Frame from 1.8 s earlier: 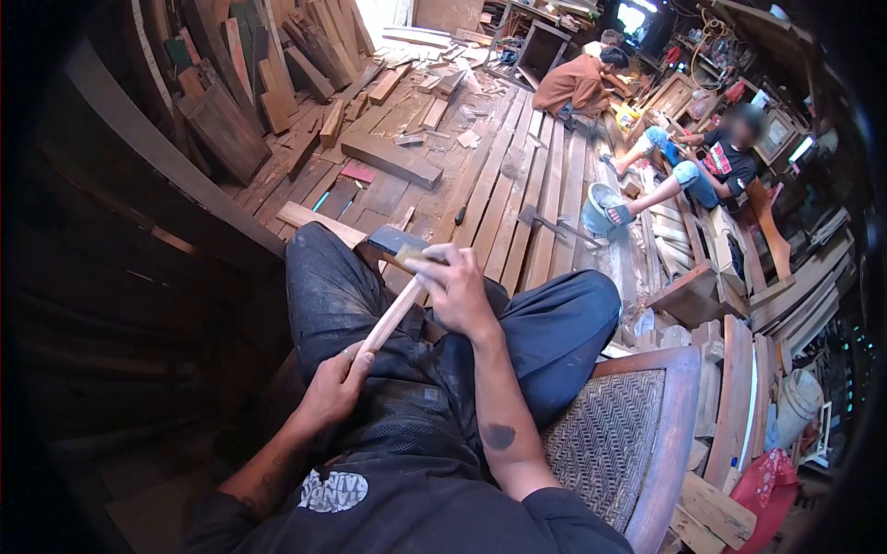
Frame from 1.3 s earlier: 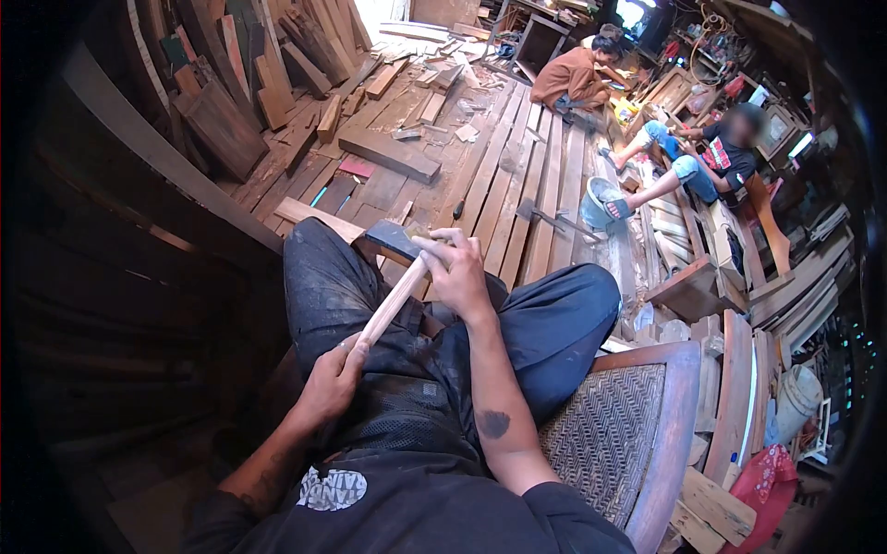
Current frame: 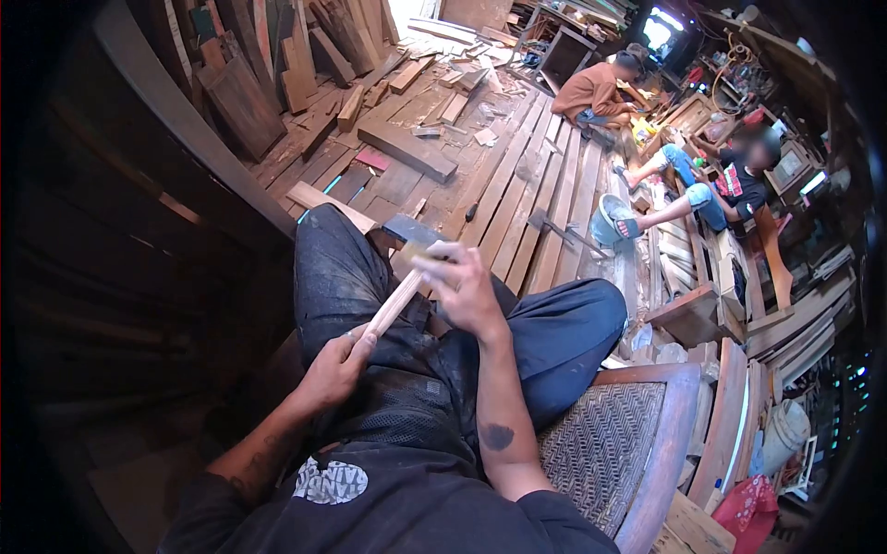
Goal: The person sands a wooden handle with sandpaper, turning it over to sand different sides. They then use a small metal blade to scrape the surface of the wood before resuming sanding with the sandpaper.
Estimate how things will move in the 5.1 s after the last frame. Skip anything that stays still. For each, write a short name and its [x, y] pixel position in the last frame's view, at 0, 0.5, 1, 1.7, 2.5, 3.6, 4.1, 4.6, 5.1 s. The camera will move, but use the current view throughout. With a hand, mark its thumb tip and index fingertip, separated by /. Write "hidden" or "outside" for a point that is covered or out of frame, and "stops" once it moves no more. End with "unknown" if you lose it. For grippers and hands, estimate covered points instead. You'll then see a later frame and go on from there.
folded piece of sandpaper: [420, 259] [441, 243] [416, 260] [432, 245] [413, 264] [428, 249] [421, 258] [420, 263] [429, 248]
left hand: [374, 334]/[381, 325] [372, 336]/[386, 335] [372, 335]/[385, 332] [371, 339]/[384, 352] [376, 343]/[383, 339] [376, 340]/[383, 330] stops
right hand: [427, 279]/[417, 261] [444, 270]/[439, 255] [432, 278]/[424, 261] [436, 273]/[429, 257] [430, 285]/[421, 267] [432, 273]/[426, 257] [430, 273]/[423, 257] [428, 281]/[421, 264] [430, 271]/[425, 256]

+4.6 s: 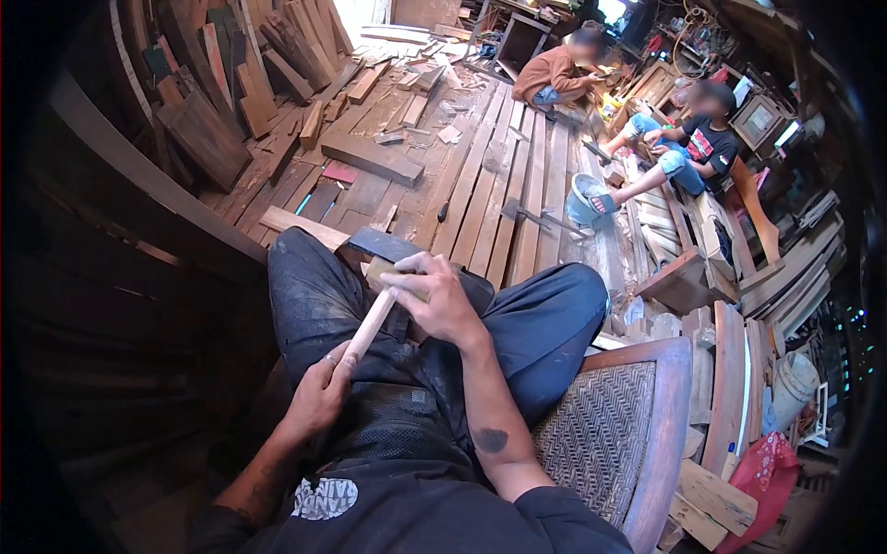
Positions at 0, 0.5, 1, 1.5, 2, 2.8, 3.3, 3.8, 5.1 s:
folded piece of sandpaper: [385, 274] [392, 258] [384, 271] [393, 260] [401, 249] [383, 269] [397, 250] [390, 258] [379, 271]
right hand: [395, 292]/[386, 275] [396, 281]/[390, 267] [392, 286]/[386, 271] [399, 281]/[391, 267] [403, 273]/[394, 258] [397, 286]/[384, 270] [402, 272]/[391, 255] [399, 280]/[388, 262] [388, 290]/[376, 276]

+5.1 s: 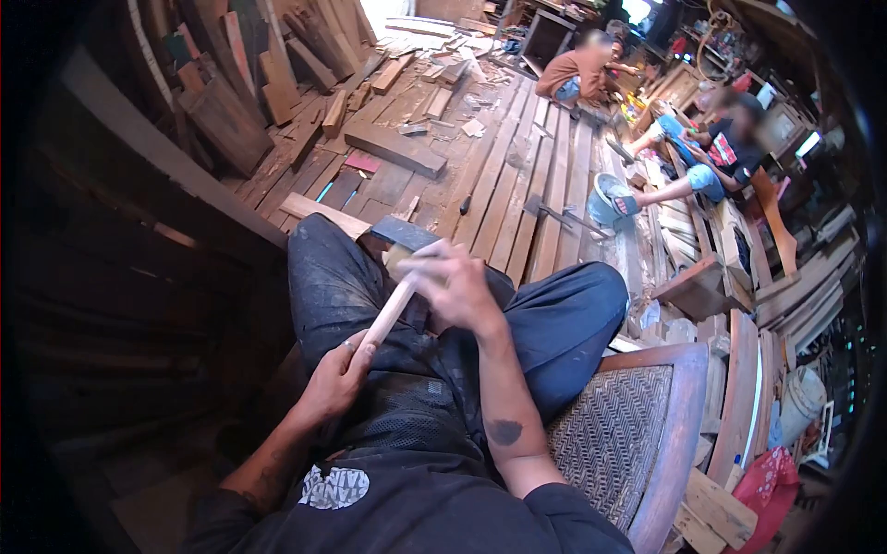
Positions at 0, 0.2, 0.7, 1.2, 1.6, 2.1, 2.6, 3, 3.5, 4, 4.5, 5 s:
folded piece of sandpaper: [402, 260] [395, 270] [414, 245] [387, 286] [386, 285] [411, 254] [400, 265] [405, 262] [385, 290] [415, 260] [383, 297] [446, 256]
right hand: [411, 280]/[399, 265] [408, 294]/[397, 281] [422, 265]/[412, 249] [404, 299]/[391, 285] [404, 306]/[391, 292] [419, 280]/[412, 261] [413, 286]/[403, 270] [415, 288]/[406, 272] [405, 306]/[390, 292] [420, 286]/[409, 268] [401, 318]/[387, 302] [444, 270]/[436, 248]

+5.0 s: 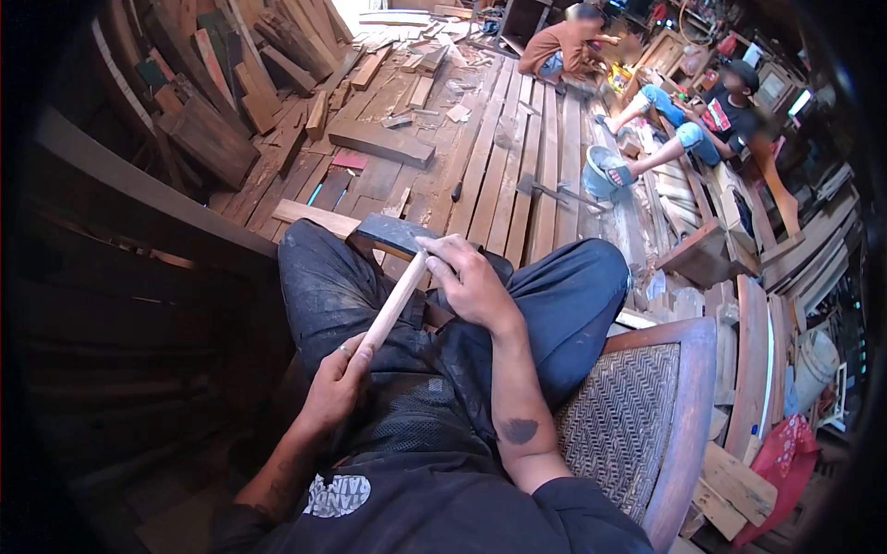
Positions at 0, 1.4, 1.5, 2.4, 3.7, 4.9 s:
pale wooden handle: [394, 306] [437, 246] [440, 245] [444, 246] [436, 256] [435, 258]
folded piece of sandpaper: [431, 249] [467, 200] [476, 195] [476, 199] [463, 210] [453, 213]
left hand: [368, 349]/[378, 338] [436, 270]/[427, 241] [435, 272]/[428, 242] [434, 275]/[433, 250] [425, 271]/[429, 287] [427, 283]/[431, 290]
right hand: [430, 264]/[420, 241] [458, 200]/[476, 201] [463, 194]/[479, 194] [461, 197]/[481, 210] [448, 212]/[464, 211] [444, 212]/[459, 207]

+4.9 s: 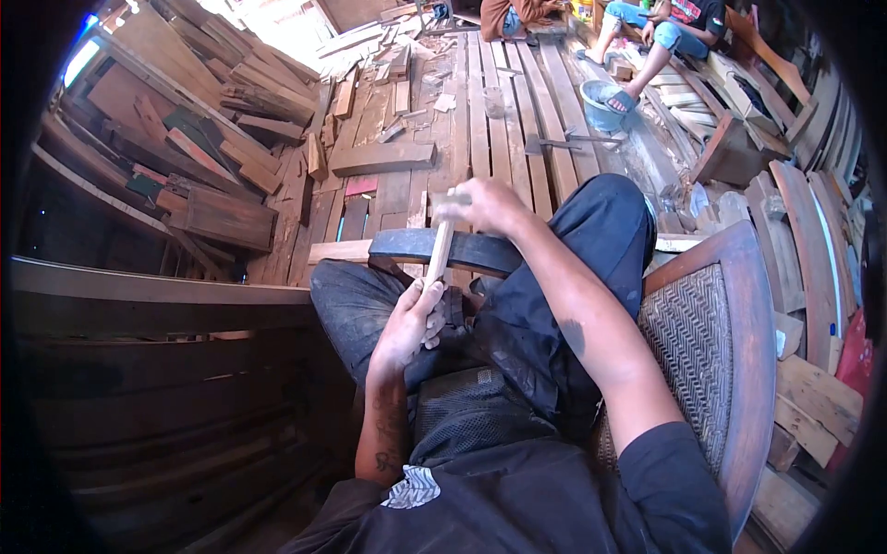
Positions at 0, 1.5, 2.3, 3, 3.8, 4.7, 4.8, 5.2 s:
pale wooden handle: [439, 255] [438, 249] [434, 192] [456, 107] [464, 125] [436, 187] [433, 177] [416, 170]
folded piece of sandpaper: [449, 204] [455, 199] [499, 138] [490, 36] [491, 74] [459, 202] [459, 206] [452, 208]
left hand: [438, 282]/[447, 286] [430, 282]/[444, 290] [423, 231]/[436, 244] [450, 158]/[448, 145] [457, 169]/[461, 163] [437, 206]/[424, 211] [431, 203]/[424, 204] [415, 192]/[416, 198]
right hand: [437, 207]/[455, 196] [443, 211]/[454, 205] [498, 142]/[504, 133] [474, 40]/[468, 39] [474, 66]/[470, 80] [457, 208]/[460, 206] [458, 215]/[457, 208] [450, 214]/[450, 209]

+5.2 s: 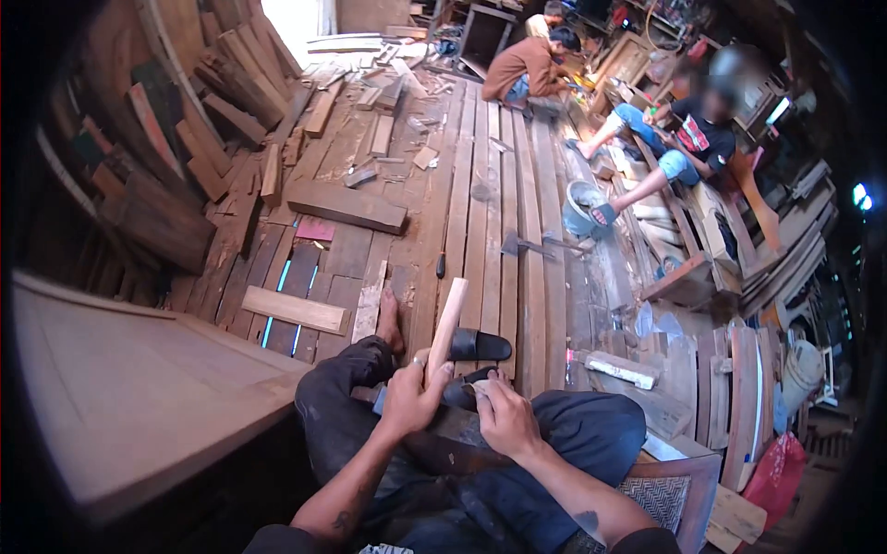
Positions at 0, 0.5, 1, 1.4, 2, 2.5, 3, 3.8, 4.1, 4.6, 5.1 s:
pale wooden handle: [446, 330] [437, 376] [472, 431] [476, 456] [479, 448] [495, 443] stops
folded piece of sandpaper: [482, 388] [507, 398] [496, 440] [495, 425] [472, 470] [493, 463] [498, 469] [518, 441] [521, 409] [521, 400] [521, 399]
left hand: [448, 366]/[438, 359] [432, 407]/[441, 401] [466, 462]/[460, 425] [470, 482]/[467, 445] [473, 477]/[479, 471] [482, 475]/[491, 476] [488, 473]/[490, 480] [486, 476]/[493, 461] [486, 474]/[495, 480] [490, 472]/[501, 454] [490, 469]/[502, 468]
right hand: [481, 396]/[478, 387] [504, 402]/[506, 388] [486, 450]/[497, 425] [482, 429]/[494, 410] [463, 472]/[480, 461] [480, 460]/[496, 454] [487, 462]/[501, 457] [506, 441]/[519, 433] [507, 406]/[530, 408] [510, 392]/[525, 399] [510, 394]/[530, 402]

